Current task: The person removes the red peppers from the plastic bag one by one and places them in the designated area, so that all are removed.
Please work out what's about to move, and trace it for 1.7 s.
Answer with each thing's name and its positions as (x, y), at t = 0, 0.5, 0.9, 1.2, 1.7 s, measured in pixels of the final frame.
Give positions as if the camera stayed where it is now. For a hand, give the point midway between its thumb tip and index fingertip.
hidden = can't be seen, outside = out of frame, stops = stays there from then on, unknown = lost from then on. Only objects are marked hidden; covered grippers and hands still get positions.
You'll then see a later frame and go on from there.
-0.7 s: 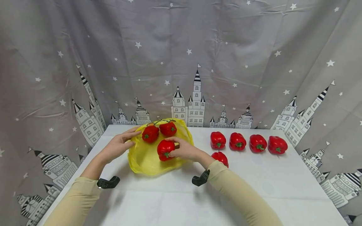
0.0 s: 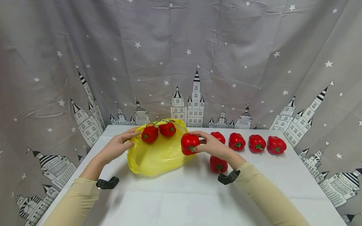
red bell pepper: (190, 144) (214, 144) (233, 149) (242, 158) hidden
right hand: (180, 142) (204, 143) (224, 147) (232, 156) unknown

